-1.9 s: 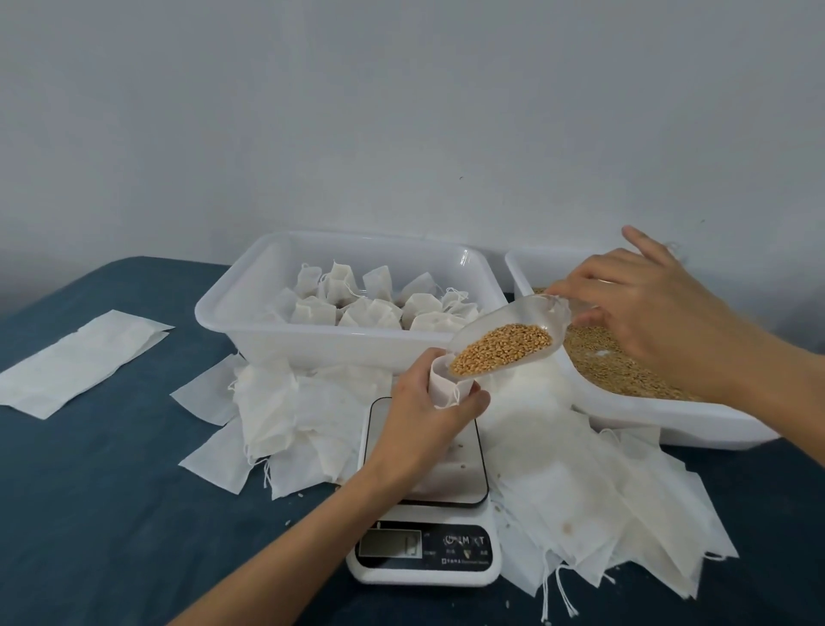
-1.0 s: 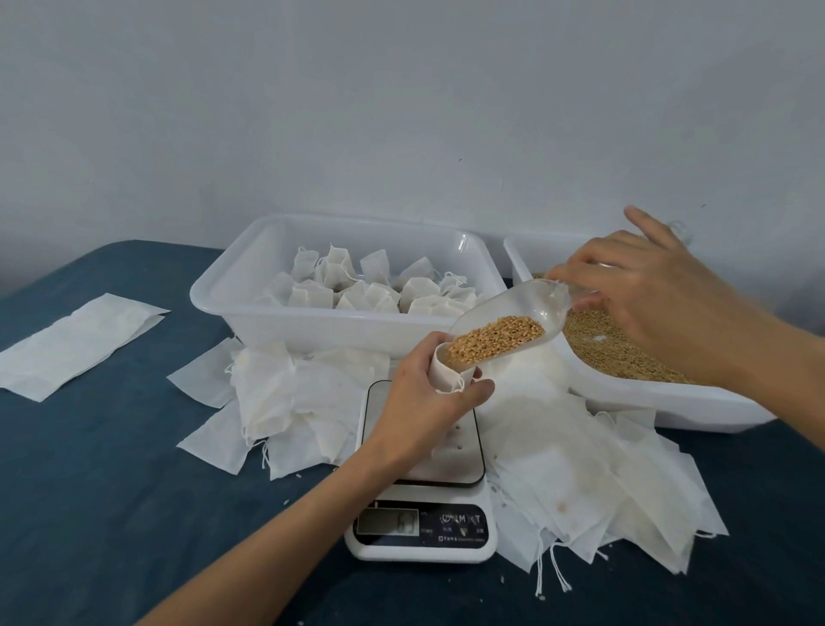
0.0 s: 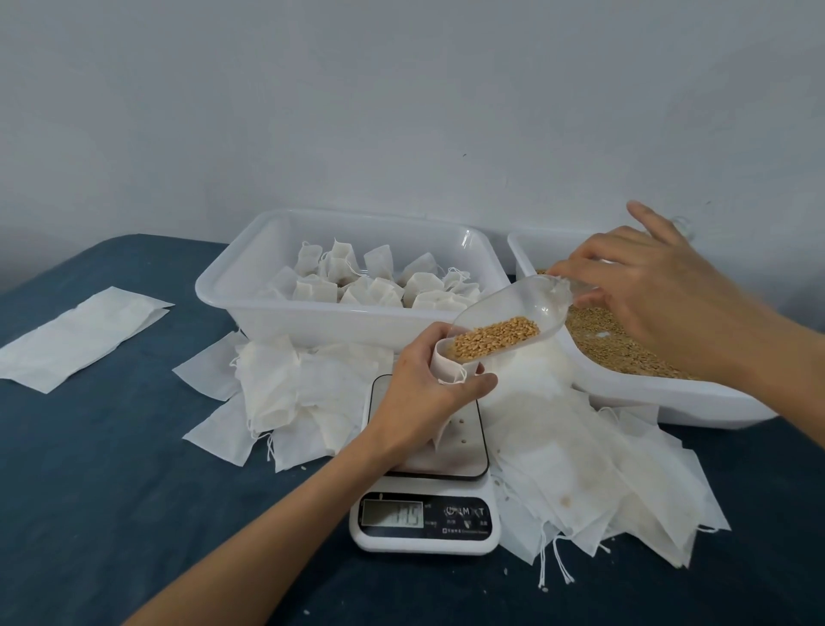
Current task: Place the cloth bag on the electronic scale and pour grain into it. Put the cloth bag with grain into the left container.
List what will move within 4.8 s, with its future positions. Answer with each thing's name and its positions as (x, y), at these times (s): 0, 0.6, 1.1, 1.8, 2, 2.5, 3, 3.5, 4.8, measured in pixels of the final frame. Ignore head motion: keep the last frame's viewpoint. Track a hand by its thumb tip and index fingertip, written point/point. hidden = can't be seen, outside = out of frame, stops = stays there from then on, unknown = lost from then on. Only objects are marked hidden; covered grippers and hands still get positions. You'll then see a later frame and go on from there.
clear plastic scoop: (516, 315) (517, 315) (516, 325) (595, 331) (595, 343) (605, 347) stops
white drawstring cloth bag: (446, 374) (447, 374) (447, 375) (444, 382) (451, 384) (418, 238) (422, 281) hidden hidden
left hand: (488, 380)/(473, 345) (488, 379)/(472, 341) (490, 376)/(476, 339) (472, 366)/(478, 361) (462, 344)/(480, 355) (434, 209)/(440, 216) (435, 270)/(437, 263) (495, 282)/(492, 282) (432, 329)/(438, 324)
right hand: (602, 284)/(567, 268) (604, 285)/(567, 267) (585, 311)/(557, 295) (628, 350)/(645, 358) (621, 344)/(630, 352) (477, 346)/(472, 364) (521, 321)/(506, 333) (558, 302)/(530, 313) (498, 352)/(498, 359)

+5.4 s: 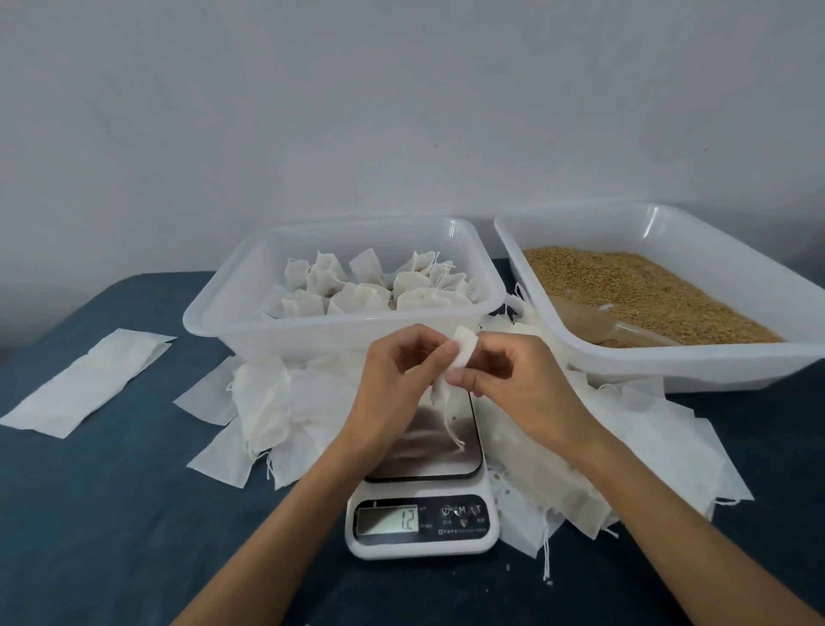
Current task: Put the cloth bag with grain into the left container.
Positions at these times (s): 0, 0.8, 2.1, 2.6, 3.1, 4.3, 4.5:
clear plastic scoop: (593, 324) (593, 324) (593, 324) (593, 324) (593, 324) (593, 305) (620, 271)
white drawstring cloth bag: (451, 368) (456, 359) (453, 329) (468, 334) (462, 345) (430, 372) (431, 369)
left hand: (451, 343)/(454, 358) (444, 347)/(445, 346) (442, 350)/(446, 323) (425, 346)/(435, 328) (480, 377)/(459, 305) (472, 361)/(458, 355) (472, 362)/(459, 357)
right hand: (443, 371)/(461, 378) (459, 350)/(474, 352) (493, 318)/(492, 331) (487, 323)/(506, 360) (480, 314)/(479, 351) (616, 314)/(636, 319) (650, 275)/(662, 277)

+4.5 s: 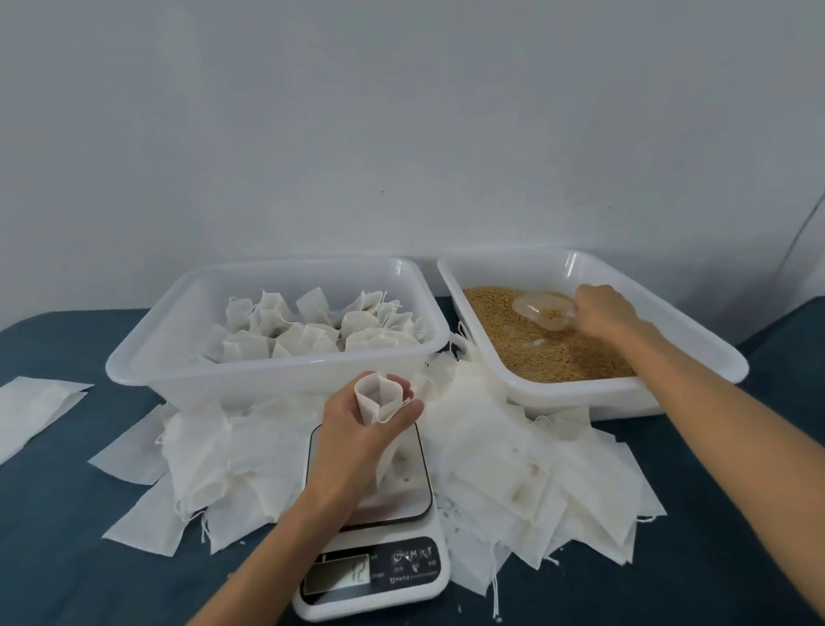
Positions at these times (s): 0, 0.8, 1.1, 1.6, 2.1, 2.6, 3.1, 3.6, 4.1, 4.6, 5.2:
clear plastic scoop: (548, 310) (507, 320) (521, 301) (479, 316) (459, 347) (445, 345) (440, 347) stops
right hand: (573, 315)/(582, 316) (524, 322)/(529, 327) (546, 321)/(555, 317) (513, 333)/(497, 312) (501, 330)/(472, 310) (494, 324)/(463, 299) stops

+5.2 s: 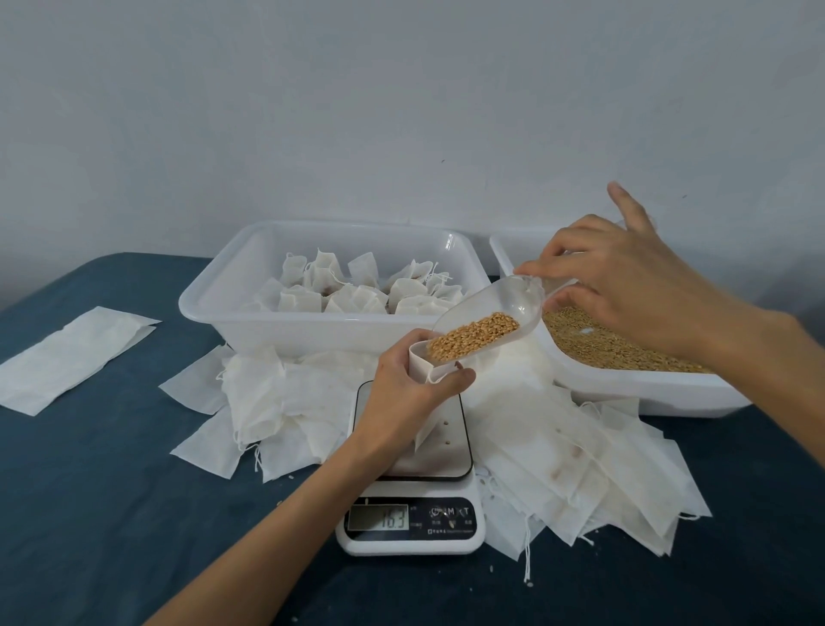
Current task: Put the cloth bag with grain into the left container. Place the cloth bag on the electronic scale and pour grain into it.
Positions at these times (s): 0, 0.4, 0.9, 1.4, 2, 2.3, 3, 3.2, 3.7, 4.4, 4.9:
clear plastic scoop: (495, 316) (496, 317) (495, 316) (495, 316) (496, 323) (544, 294) (581, 345) stops
white drawstring cloth bag: (427, 372) (427, 371) (427, 371) (426, 372) (428, 372) (430, 377) (411, 294) (392, 246) (393, 279) (387, 273) (382, 268)
left hand: (473, 373)/(456, 351) (473, 373)/(457, 349) (471, 370)/(455, 346) (472, 370)/(454, 347) (471, 371)/(456, 348) (469, 374)/(456, 351) (413, 251)/(435, 264) (396, 211)/(405, 228) (384, 272)/(384, 268) (417, 247)/(410, 237) (508, 408)/(503, 412)
right hand: (551, 302)/(522, 268) (554, 299)/(524, 267) (553, 299)/(525, 267) (552, 297)/(523, 267) (549, 314)/(528, 290) (569, 324)/(567, 304) (472, 337)/(473, 356) (467, 352)/(471, 373) (487, 338)/(480, 357) (533, 306)/(503, 323) (561, 294)/(515, 311)

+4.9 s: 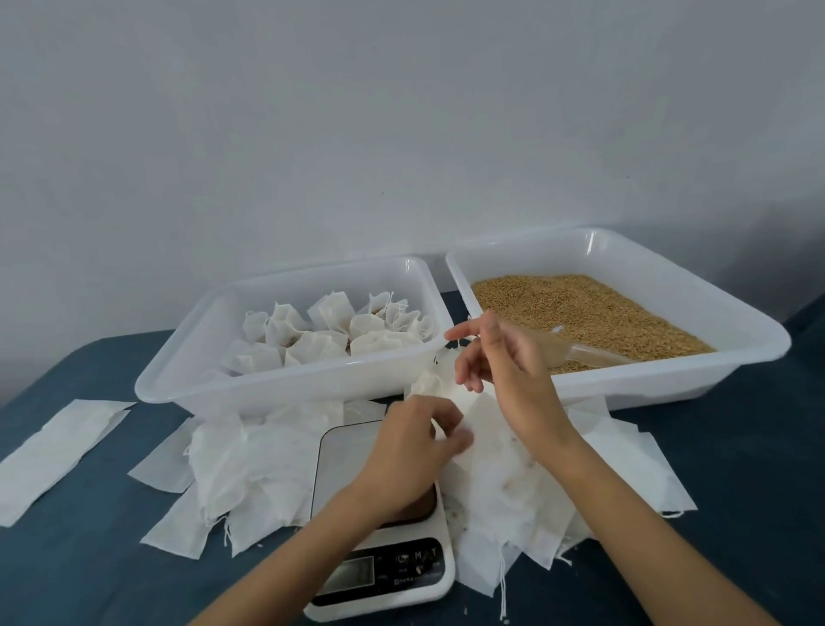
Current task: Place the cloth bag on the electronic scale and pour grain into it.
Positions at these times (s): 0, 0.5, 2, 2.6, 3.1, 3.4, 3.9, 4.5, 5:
white drawstring cloth bag: (467, 426) (386, 398) (410, 399) (401, 390) (401, 386) (394, 388) (413, 379) (401, 401) (382, 414)
left hand: (469, 433)/(462, 439) (357, 370)/(362, 383) (404, 401)/(413, 404) (398, 398)/(402, 397) (396, 402)/(399, 390) (393, 402)/(394, 386) (382, 394)/(386, 375) (444, 441)/(396, 345) (404, 414)/(402, 382)
right hand: (484, 314)/(447, 338) (418, 400)/(414, 383) (416, 388)/(422, 390) (409, 393)/(398, 395) (427, 375)/(428, 382) (417, 380)/(417, 379) (425, 373)/(446, 408) (392, 376)/(446, 380) (461, 299)/(477, 314)

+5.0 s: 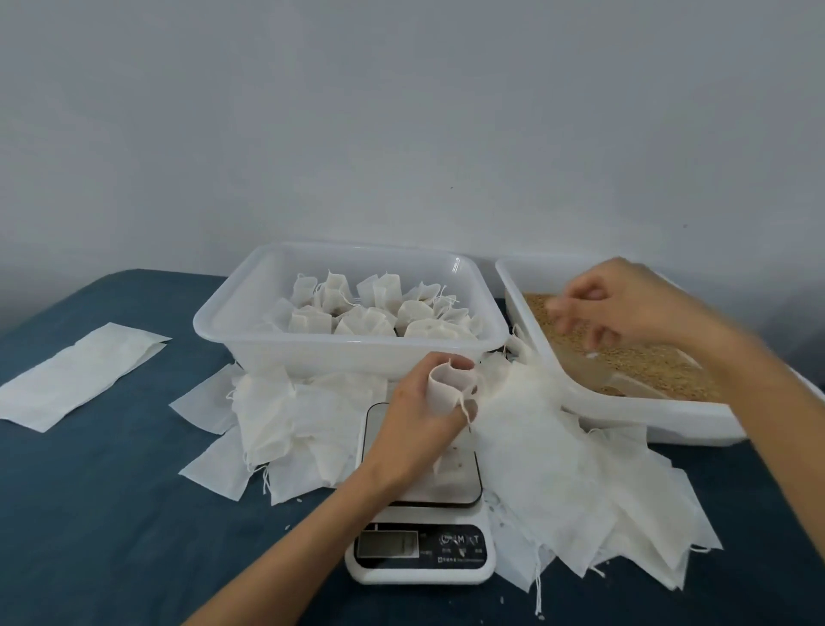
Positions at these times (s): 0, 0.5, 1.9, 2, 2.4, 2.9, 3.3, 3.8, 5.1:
clear plastic scoop: (593, 372) (585, 355) (549, 327) (542, 339) (524, 346) (519, 340) (516, 341) (517, 338) (505, 346)
right hand: (543, 304)/(553, 322) (607, 378)/(620, 378) (573, 349)/(568, 336) (574, 356)/(562, 337) (582, 331)/(553, 318) (585, 324)/(556, 304) (580, 327)/(554, 303) (584, 321)/(556, 299) (570, 328)/(545, 303)

